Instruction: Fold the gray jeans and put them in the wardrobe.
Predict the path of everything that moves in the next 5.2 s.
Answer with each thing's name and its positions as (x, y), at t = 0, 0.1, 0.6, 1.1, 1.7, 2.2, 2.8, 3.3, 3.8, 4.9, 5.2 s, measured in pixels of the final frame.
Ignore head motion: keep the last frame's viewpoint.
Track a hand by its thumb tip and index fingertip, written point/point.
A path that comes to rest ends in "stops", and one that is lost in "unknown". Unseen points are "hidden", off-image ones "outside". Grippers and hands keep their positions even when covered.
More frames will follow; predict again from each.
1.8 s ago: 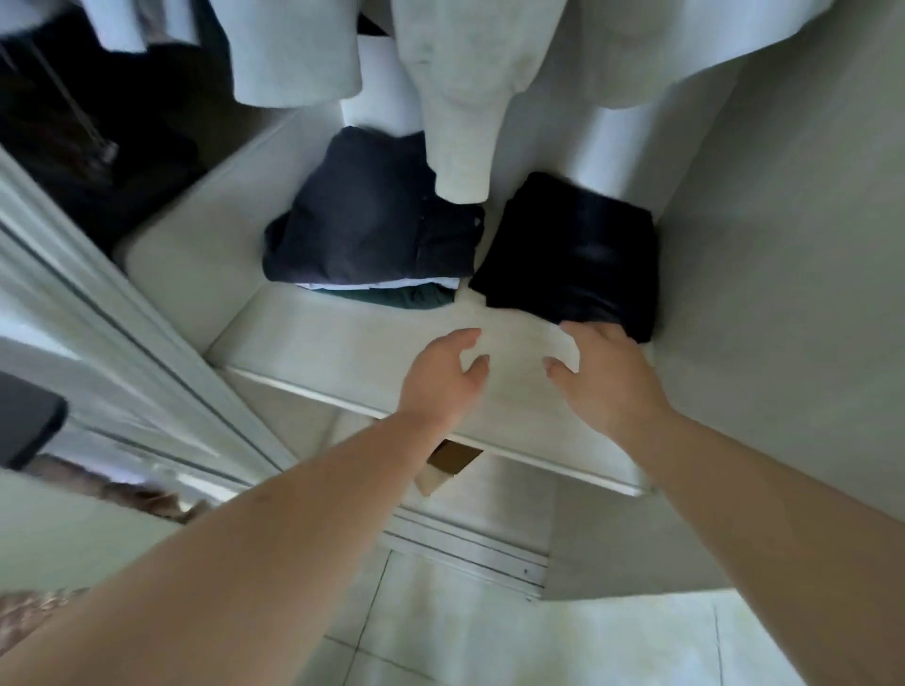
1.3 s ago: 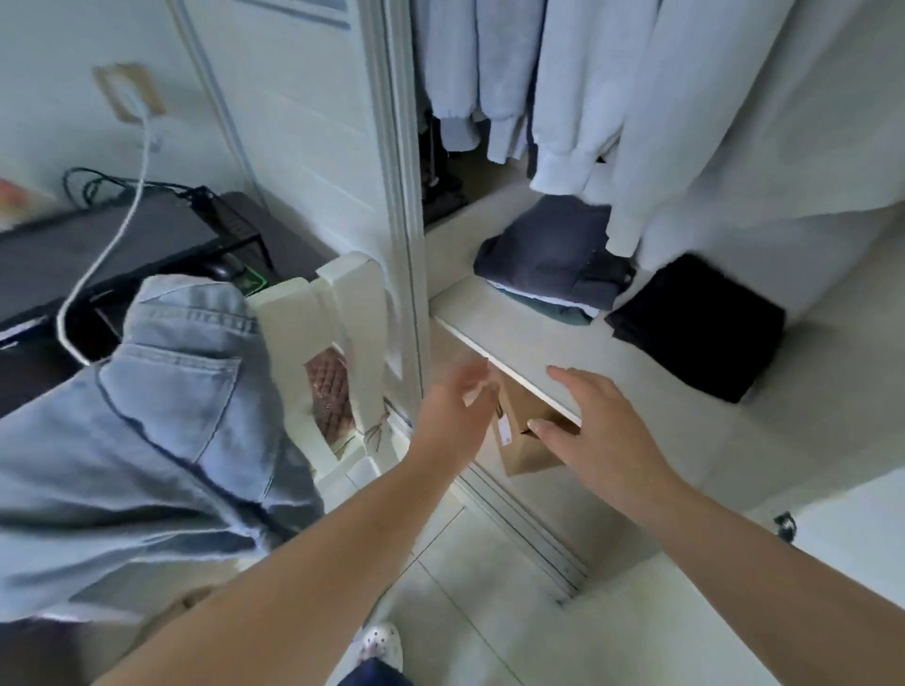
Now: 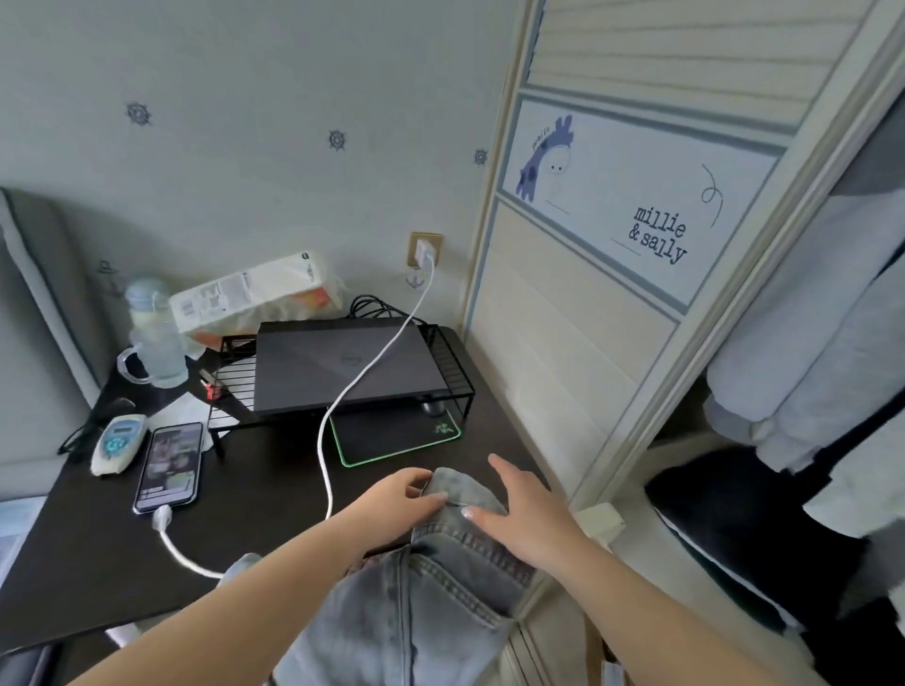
gray jeans: (410, 608) (418, 587) (417, 595) outside hidden hidden hidden hidden hidden hidden hidden
left hand: (448, 494)/(436, 474) (455, 492)/(448, 473) (442, 460)/(443, 435) (181, 605)/(170, 553) unknown
right hand: (460, 503)/(487, 446) (459, 500)/(480, 441) (451, 503)/(439, 501) outside unknown

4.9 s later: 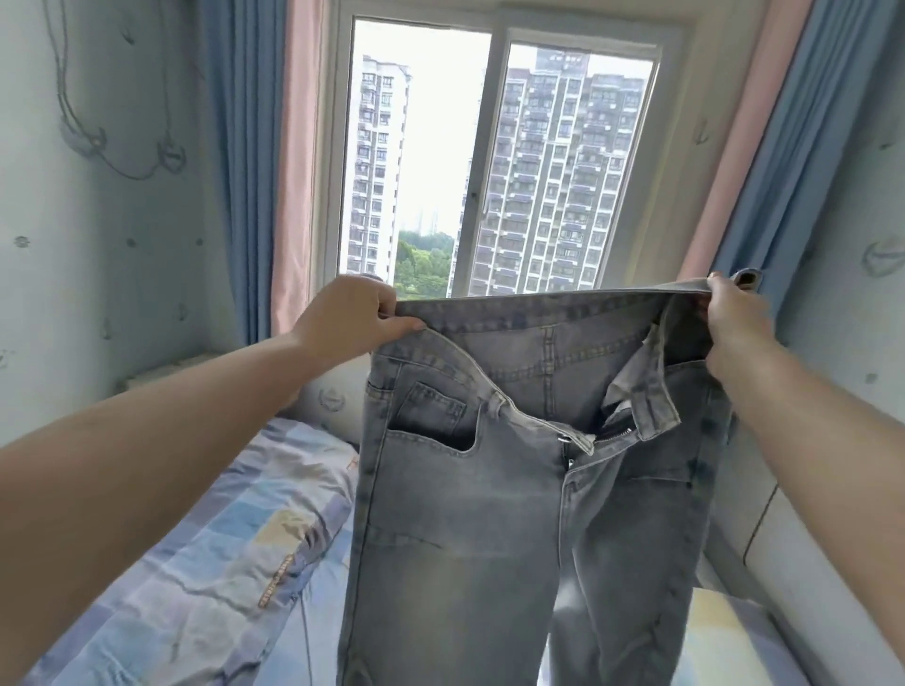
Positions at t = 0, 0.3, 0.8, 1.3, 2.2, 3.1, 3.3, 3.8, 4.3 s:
gray jeans: (544, 537) (583, 512) (281, 641) (130, 681) outside stops
left hand: (420, 323)/(374, 327) (400, 340)/(362, 360) (102, 569)/(52, 602) outside outside outside outside outside outside
right hand: (709, 271)/(707, 292) (661, 204)/(657, 224) (340, 410)/(353, 422) (151, 512)/(172, 523) outside outside outside outside outside

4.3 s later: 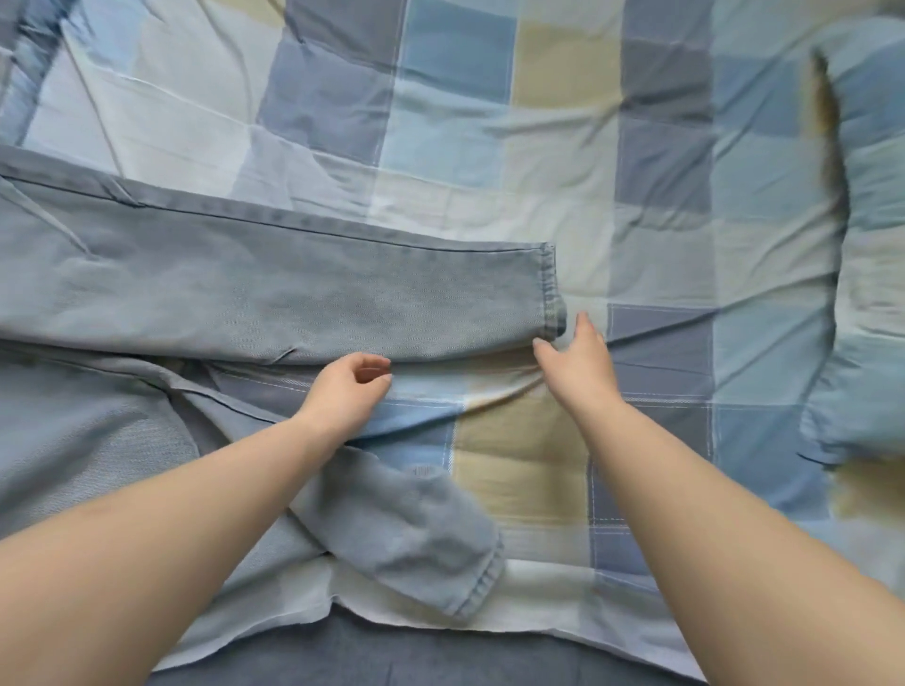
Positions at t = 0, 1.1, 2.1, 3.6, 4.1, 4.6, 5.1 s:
gray jeans: (141, 354) (399, 318) (91, 339) (112, 354) (90, 371) (65, 340) (72, 336)
left hand: (388, 377)/(391, 366) (593, 171)/(573, 154) (317, 530)/(373, 477) (302, 645)/(302, 638) (261, 663)/(269, 664) (324, 581)/(333, 589) (358, 496)/(348, 431)
right hand: (536, 337)/(579, 312) (582, 322)/(582, 333) (482, 566)/(465, 526) (537, 604)/(527, 578) (523, 613)/(535, 613) (503, 502)/(536, 478) (528, 454)/(537, 447)

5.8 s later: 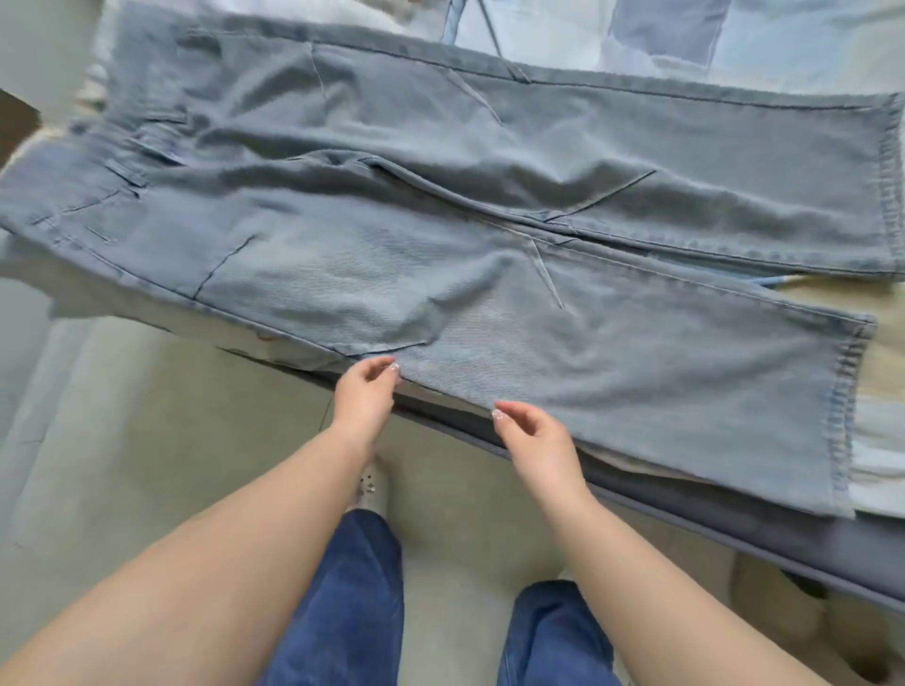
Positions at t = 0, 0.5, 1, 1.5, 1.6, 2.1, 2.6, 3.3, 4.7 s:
gray jeans: (452, 219) (452, 219) (422, 207) (426, 119) (427, 96) (419, 136) (400, 138) (418, 111) (636, 162)
left hand: (394, 365)/(398, 359) (131, 298)/(134, 295) (105, 250)/(107, 261) (59, 81)/(65, 94) (70, 29)/(73, 38) (201, 24)/(201, 29) (242, 37)/(214, 29) (477, 194)/(484, 186) (720, 28)/(727, 22)
right hand: (494, 416)/(490, 405) (275, 339)/(290, 348) (287, 304)/(287, 307) (321, 98)/(314, 106) (337, 49)/(327, 60) (391, 8)/(386, 19) (370, 38)/(383, 36) (565, 267)/(574, 256) outside

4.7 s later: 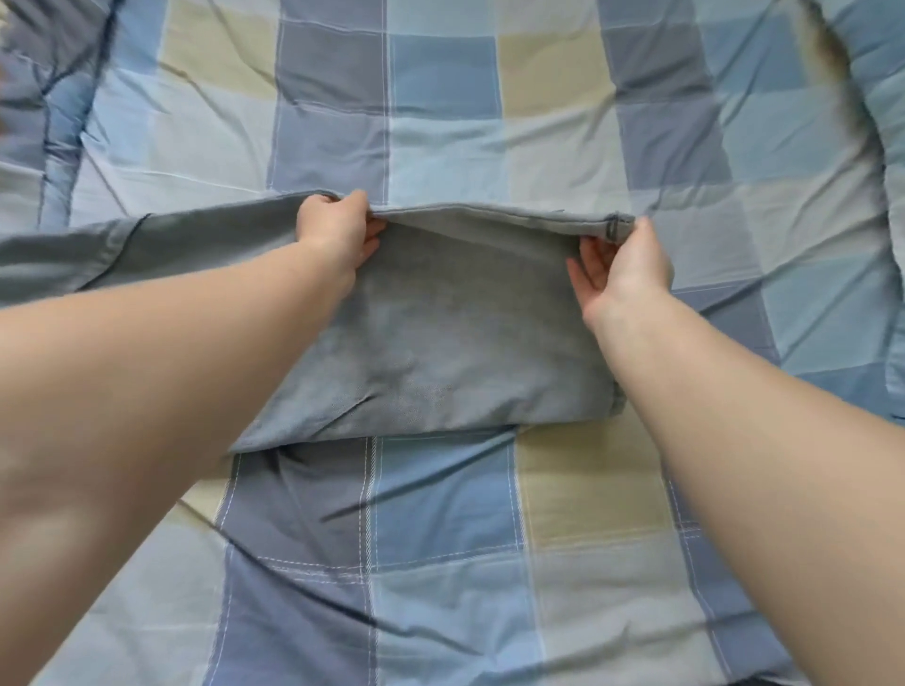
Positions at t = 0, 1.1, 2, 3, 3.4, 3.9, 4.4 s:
gray jeans: (339, 339) (235, 352) (91, 340) outside outside outside outside
left hand: (362, 200)/(364, 196) (429, 432)/(451, 366) (463, 324)/(497, 261) outside outside outside outside
right hand: (619, 221)/(600, 219) (598, 367)/(618, 359) (479, 231)/(525, 227) outside outside outside outside

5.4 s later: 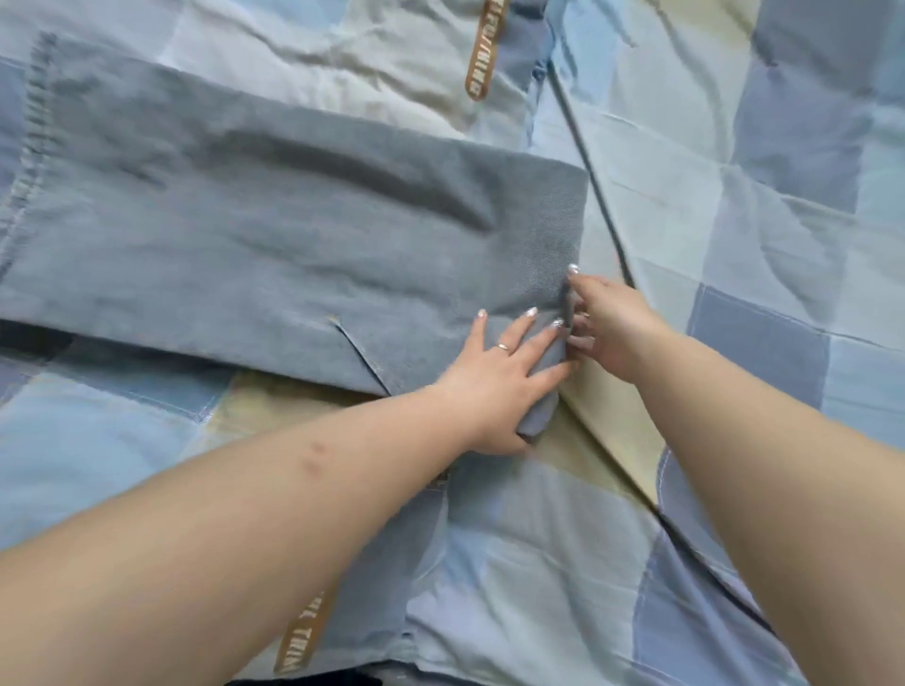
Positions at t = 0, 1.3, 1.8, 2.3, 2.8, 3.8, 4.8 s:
gray jeans: (311, 233) (6, 157) (89, 208) (101, 189) (106, 189) (111, 196) (188, 199)
left hand: (530, 440)/(571, 353) outside outside (183, 350)/(189, 338) (245, 327)/(251, 348) (94, 124)/(123, 88) (170, 286)/(166, 230)
right hand: (567, 273)/(557, 285) outside (9, 140)/(35, 111) (227, 341)/(242, 305) (257, 156)/(264, 89) (155, 169)/(159, 105) (177, 307)/(214, 252)

